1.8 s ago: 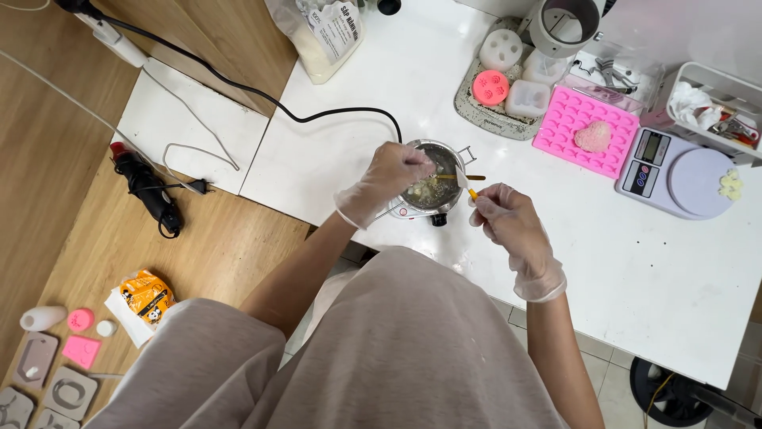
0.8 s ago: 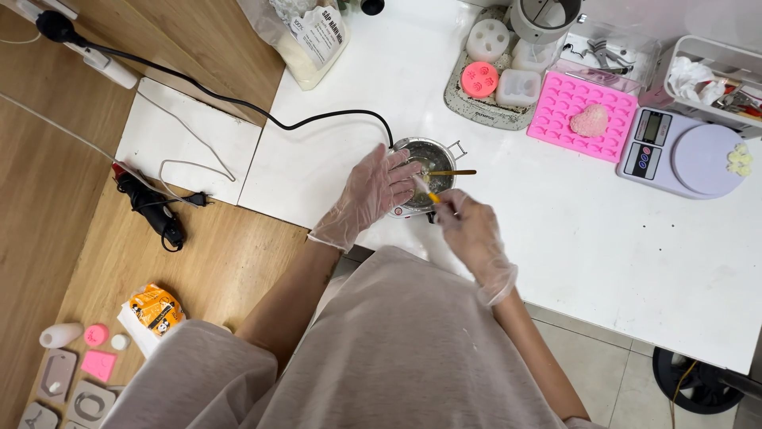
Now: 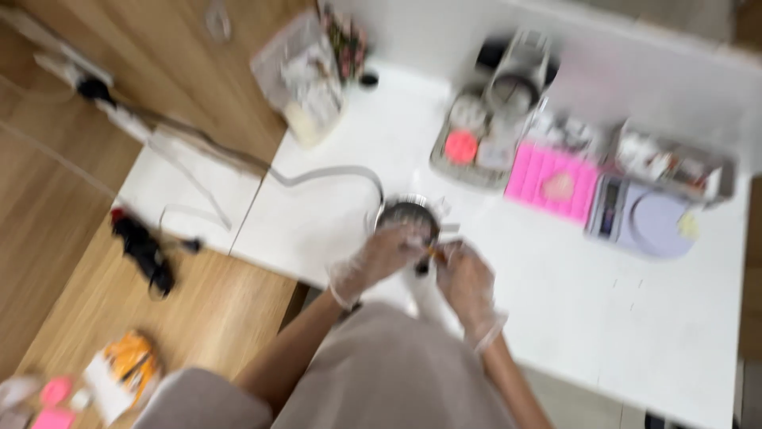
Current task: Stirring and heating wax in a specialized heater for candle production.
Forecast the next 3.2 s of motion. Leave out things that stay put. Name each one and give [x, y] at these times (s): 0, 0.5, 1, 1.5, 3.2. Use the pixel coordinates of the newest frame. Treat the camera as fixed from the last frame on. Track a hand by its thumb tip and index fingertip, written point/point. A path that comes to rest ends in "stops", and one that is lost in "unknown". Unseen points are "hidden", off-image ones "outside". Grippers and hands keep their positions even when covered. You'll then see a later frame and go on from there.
yellow-handled spatula: [431, 251] [428, 249] [442, 226] [444, 235] hidden
left hand: [427, 253]/[424, 234] [414, 250]/[419, 247] [412, 221]/[419, 207] [411, 221]/[411, 222] outside
right hand: [437, 262]/[438, 254] [445, 261]/[441, 255] [460, 240]/[452, 232] [452, 247]/[448, 236] [123, 332]/[110, 316]

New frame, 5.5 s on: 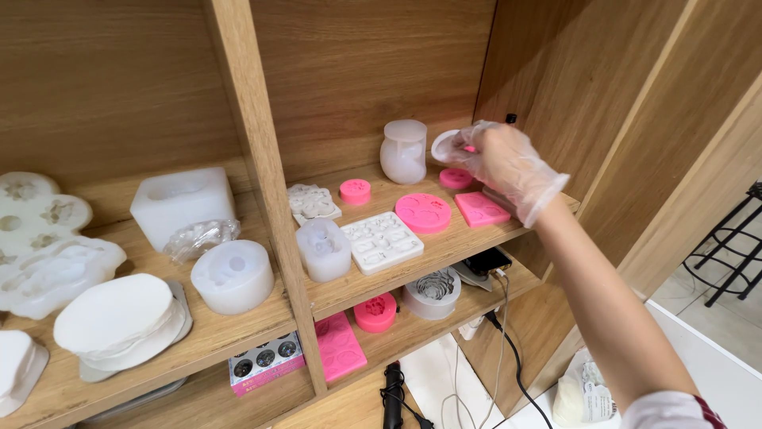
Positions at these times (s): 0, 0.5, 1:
small round white silicone mold: [449, 145] [390, 169] [380, 194]
right hand: [451, 159]/[452, 148] [401, 176]/[397, 164] [397, 174]/[395, 158]

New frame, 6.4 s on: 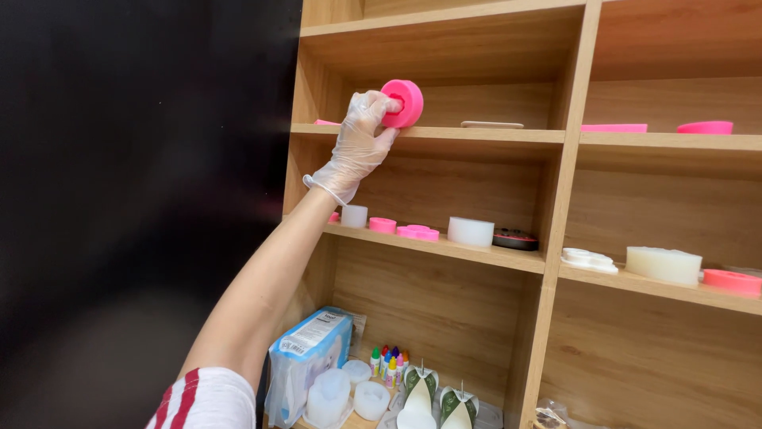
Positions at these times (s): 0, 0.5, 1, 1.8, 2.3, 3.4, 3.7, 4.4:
round pink silicone mold: [401, 104] [427, 124] [427, 124] [427, 124] hidden hidden hidden hidden
green and white folded paper mold: [457, 411] [457, 411] [457, 411] [457, 411] [457, 411] [457, 411] [464, 402] outside
left hand: [403, 131]/[400, 109] [401, 109]/[405, 86] [459, 216]/[464, 191] [640, 244]/[643, 234] [749, 390]/[749, 374] outside outside/[452, 409] outside

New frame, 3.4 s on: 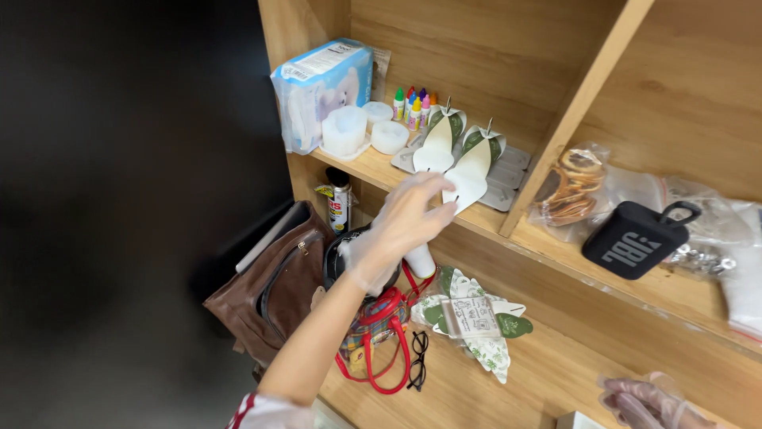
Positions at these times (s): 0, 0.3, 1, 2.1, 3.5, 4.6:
green and white folded paper mold: [472, 167] [469, 152] [508, 329] outside hidden hidden
left hand: [448, 209]/[451, 193] [464, 176]/[452, 155] [486, 364]/[493, 306] outside unknown
right hand: [623, 404]/[612, 388] [594, 414]/[587, 405] [533, 382]/[576, 326] unknown

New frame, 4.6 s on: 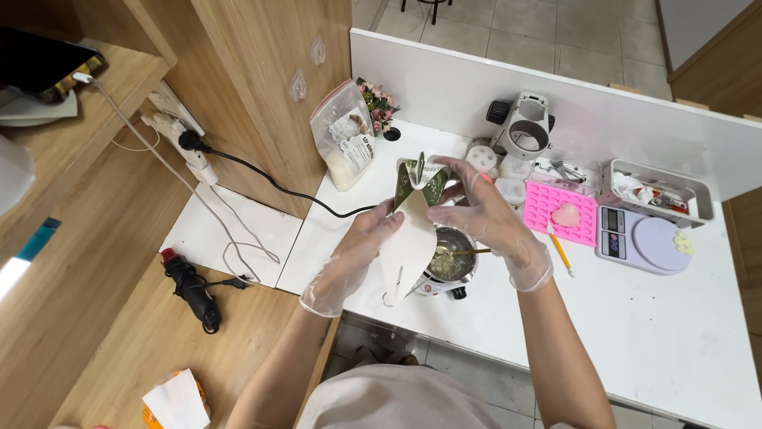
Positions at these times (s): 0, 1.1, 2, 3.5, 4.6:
green and white folded paper mold: [412, 220] [422, 188] [427, 180] [441, 180] [441, 180]
left hand: [393, 217]/[394, 204] [387, 201]/[394, 199] [412, 195]/[409, 199] [398, 277]/[401, 279] [398, 274]/[405, 270]
right hand: [419, 220]/[433, 158] [429, 191]/[452, 139] [562, 230]/[561, 218] [486, 250]/[480, 245] [481, 238]/[475, 240]

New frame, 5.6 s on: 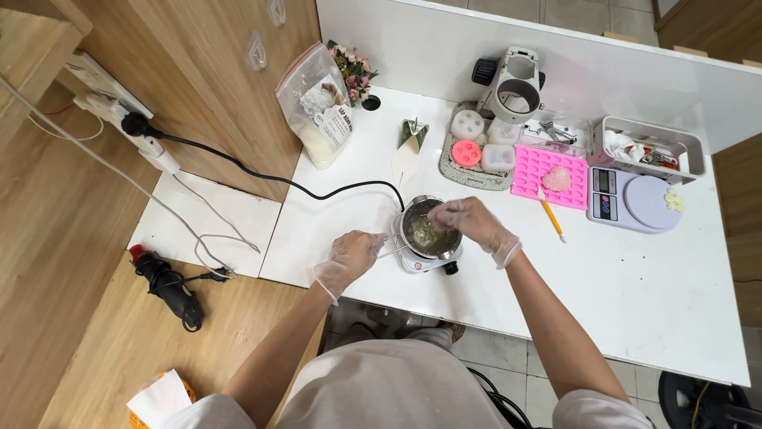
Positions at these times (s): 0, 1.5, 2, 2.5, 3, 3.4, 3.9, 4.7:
gold stirring spoon: [433, 224] [449, 212] [441, 223] [434, 227] [438, 225] [441, 215] stops
left hand: [377, 247]/[381, 247] [389, 254]/[393, 234] stops
right hand: [439, 211]/[432, 209] [456, 210]/[450, 208] [451, 214]/[444, 214] [443, 229]/[437, 226] [450, 223]/[440, 219] [458, 218]/[454, 212] [448, 212]/[440, 209] [449, 205]/[444, 203]

